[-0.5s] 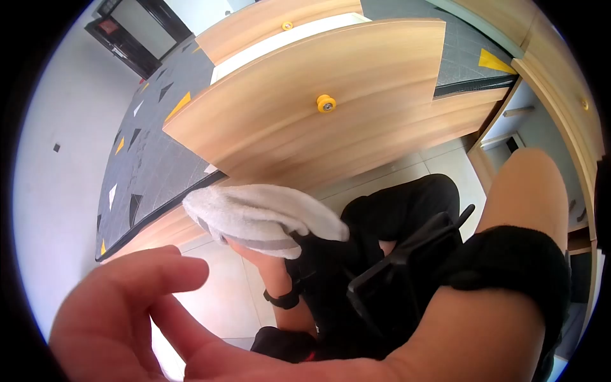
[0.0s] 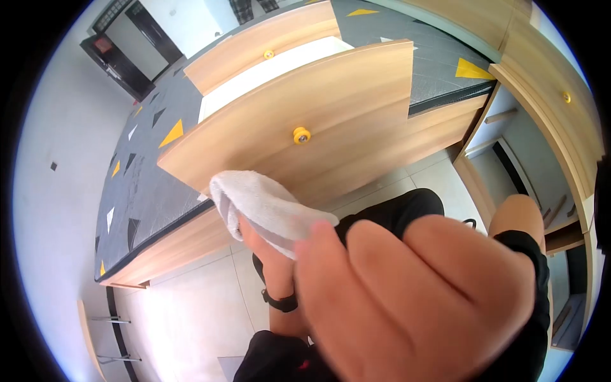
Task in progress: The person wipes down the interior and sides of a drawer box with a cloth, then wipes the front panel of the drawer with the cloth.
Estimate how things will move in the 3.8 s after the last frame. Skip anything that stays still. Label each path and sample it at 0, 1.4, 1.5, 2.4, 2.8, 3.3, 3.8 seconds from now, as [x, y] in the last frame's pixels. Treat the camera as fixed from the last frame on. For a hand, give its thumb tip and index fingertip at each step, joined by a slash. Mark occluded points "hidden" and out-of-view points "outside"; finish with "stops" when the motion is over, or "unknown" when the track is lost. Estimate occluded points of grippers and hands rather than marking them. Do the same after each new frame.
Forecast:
white cloth with gray stripe: [265, 207] [314, 127] [310, 127] [325, 181] [320, 173] [329, 183] [276, 121]
left hand: [284, 207]/[256, 188] [303, 141]/[294, 120] [303, 144]/[292, 123] [313, 188]/[305, 176] [302, 177]/[299, 164] [308, 193]/[304, 181] [289, 144]/[257, 123]
right hand: [334, 271]/[336, 257] [320, 144]/[321, 123] [308, 136]/[310, 122] [329, 180]/[326, 173] [325, 162]/[324, 158] [337, 181]/[337, 180] [310, 133]/[308, 119]

